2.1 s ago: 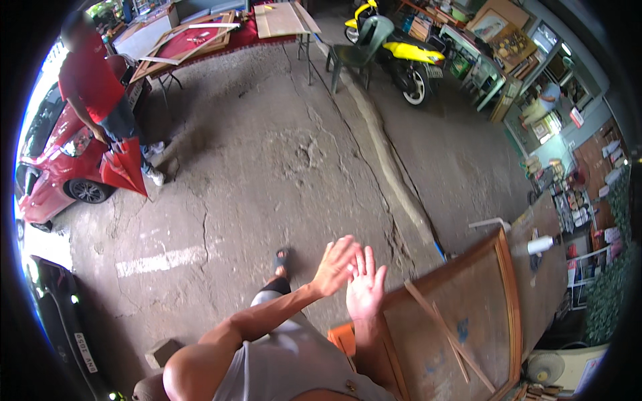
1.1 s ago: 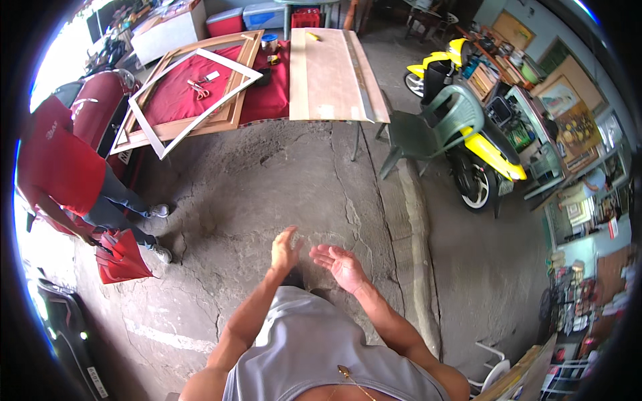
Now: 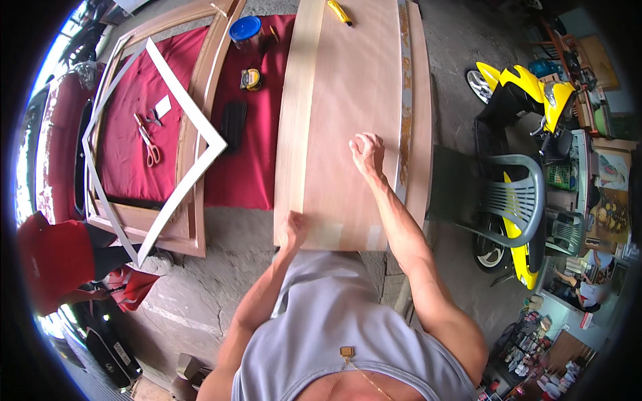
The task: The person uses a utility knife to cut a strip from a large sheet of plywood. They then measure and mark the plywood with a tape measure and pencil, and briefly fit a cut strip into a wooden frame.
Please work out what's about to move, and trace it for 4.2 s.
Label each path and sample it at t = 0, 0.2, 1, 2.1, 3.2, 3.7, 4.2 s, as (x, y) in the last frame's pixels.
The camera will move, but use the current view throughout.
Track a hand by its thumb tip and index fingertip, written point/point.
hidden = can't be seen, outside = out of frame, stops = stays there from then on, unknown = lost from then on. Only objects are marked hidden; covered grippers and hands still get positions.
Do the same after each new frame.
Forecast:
yellow utility knife: (340, 12) (340, 12) (346, 18) (366, 68) hidden hidden hidden
yellow and black tape measure: (251, 79) (251, 79) (251, 79) (257, 119) (323, 269) (325, 255) (361, 218)
yellow pencil: (274, 34) (274, 34) (274, 34) (293, 31) (346, 247) (339, 255) (385, 222)
left hand: (302, 223)/(299, 216) (305, 214)/(297, 206) (317, 169)/(312, 148) (266, 133)/(257, 111) (322, 280)/(326, 264) (323, 273)/(320, 252) (285, 215)/(276, 215)
right hand: (350, 143)/(356, 137) (345, 117)/(350, 111) (354, 29)/(359, 19) (290, 42)/(291, 46) (333, 252)/(338, 252) (315, 265)/(333, 247) (374, 213)/(390, 210)

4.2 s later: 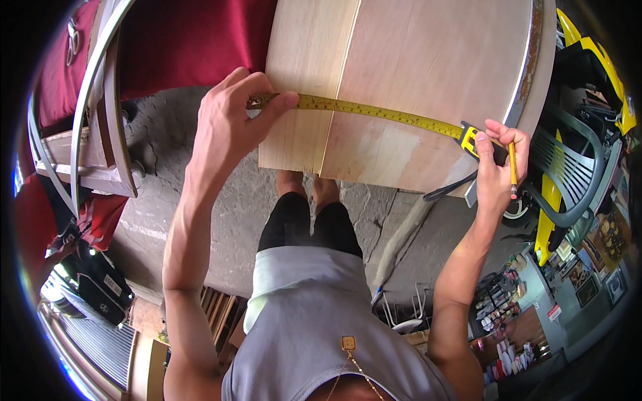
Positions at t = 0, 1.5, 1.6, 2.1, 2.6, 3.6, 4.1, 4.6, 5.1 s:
yellow and black tape measure: (480, 143) (466, 143) (484, 163) (474, 156) (470, 159) (463, 168) (456, 165) stops
yellow pencil: (513, 166) (460, 188) (445, 158) (435, 145) (417, 152) (415, 154) (403, 149) (402, 147) (383, 119)
left hand: (290, 98)/(268, 97) (314, 108)/(259, 108) (313, 107)/(259, 109) (311, 111)/(289, 92) (321, 120)/(325, 107) (319, 126)/(323, 119) stops
right hand: (471, 131)/(498, 136) (444, 193)/(451, 154) (446, 166)/(439, 128) (398, 133)/(418, 126) (383, 140)/(399, 131) (381, 140)/(398, 136) (377, 135)/(384, 132) (377, 134)/(383, 132) (377, 126)/(392, 104)

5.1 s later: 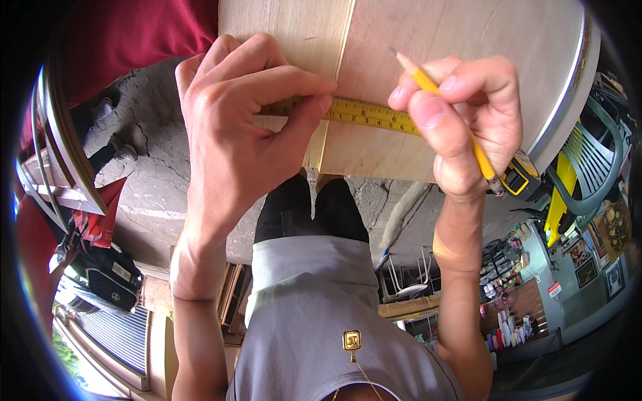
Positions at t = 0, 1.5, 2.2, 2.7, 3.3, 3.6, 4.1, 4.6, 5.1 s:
yellow pencil: (451, 115) (435, 152) (437, 144) stops
right hand: (413, 106)/(440, 73) (389, 121)/(420, 139) (390, 113)/(422, 131) (385, 111)/(414, 130) (384, 109)/(411, 128) stops

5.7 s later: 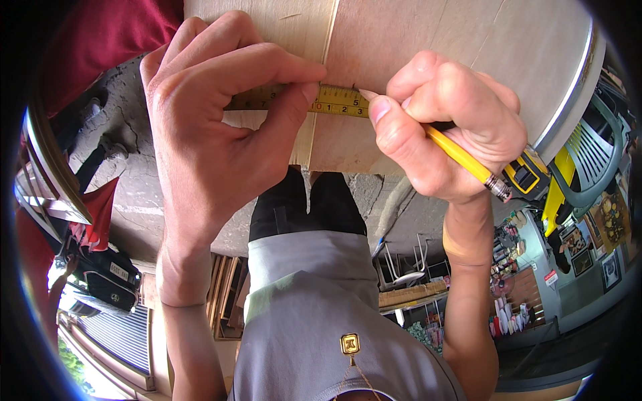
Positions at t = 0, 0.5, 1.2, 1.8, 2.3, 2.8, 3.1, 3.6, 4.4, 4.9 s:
yellow and black tape measure: (527, 175) (524, 178) (522, 179) (524, 178) (524, 180) (523, 179) (524, 178) (526, 178) (511, 163) (569, 75)
yellow pencil: (439, 139) (439, 141) (439, 140) (440, 140) (441, 140) (440, 139) (441, 139) (445, 137) (516, 173) (570, 95)
left hand: (289, 87)/(302, 71) (289, 93)/(302, 76) (288, 94)/(300, 78) (288, 94)/(300, 78) (288, 95)/(300, 78) (288, 95)/(300, 78) (288, 94)/(300, 78) (289, 95)/(302, 77) (293, 84)/(295, 74) outside
right hand: (378, 96)/(411, 121) (377, 98)/(410, 123) (376, 97)/(410, 122) (380, 102)/(411, 122) (386, 101)/(414, 122) (382, 101)/(414, 124) (381, 100)/(414, 122) (387, 100)/(422, 121) (482, 158)/(509, 158) (544, 81)/(571, 60)

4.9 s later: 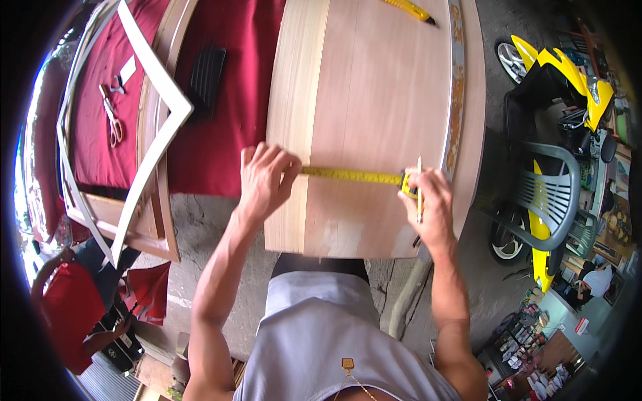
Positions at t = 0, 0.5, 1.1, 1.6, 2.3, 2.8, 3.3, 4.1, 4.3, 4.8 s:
yellow and black tape measure: (411, 182) (423, 57) (419, 50) (431, 49) (418, 43) (416, 42) (410, 38) (404, 34) stops
yellow pencil: (419, 190) (433, 60) (435, 57) (386, 45) (374, 42) (373, 40) stops
left hand: (295, 164)/(292, 166) (318, 43)/(317, 44) (316, 44)/(317, 45) (317, 46)/(318, 45) stops
right hand: (405, 192)/(408, 175) (419, 70)/(423, 52) (419, 69)/(425, 51) (365, 49)/(375, 39) (350, 49)/(360, 37) (348, 47)/(359, 37) (350, 42)/(359, 34) (350, 39)/(362, 34) (347, 38)/(360, 34) (353, 41)/(364, 35)

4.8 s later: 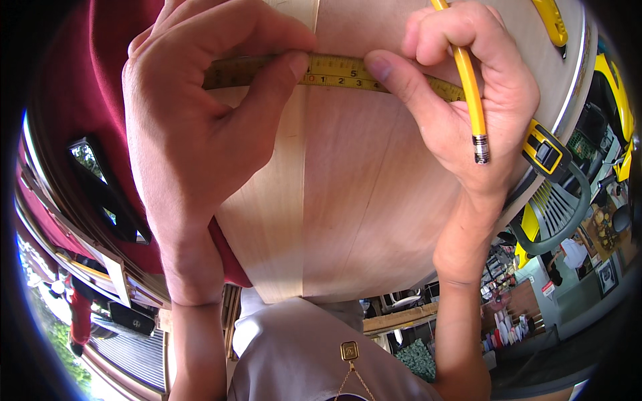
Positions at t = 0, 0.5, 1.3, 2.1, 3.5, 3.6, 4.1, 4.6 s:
yellow and black tape measure: (544, 151) (544, 153) (543, 157) (542, 159) (549, 170) (548, 171) (542, 170) (541, 166)
yellow pencil: (467, 78) (469, 77) (467, 77) (470, 78) (514, 88) (506, 75) (487, 75) (464, 70)
left hand: (274, 62)/(290, 45) (266, 66)/(284, 46) (266, 60)/(291, 44) (260, 62)/(289, 44) (283, 78)/(294, 55) (295, 64)/(304, 50) (287, 60)/(300, 45) (286, 60)/(300, 47)
right hand: (389, 50)/(435, 62) (388, 54)/(435, 62) (378, 50)/(425, 57) (375, 50)/(426, 64) (525, 126)/(478, 23) (614, 120)/(511, 17) (436, 29)/(446, 32) (376, 60)/(420, 34)

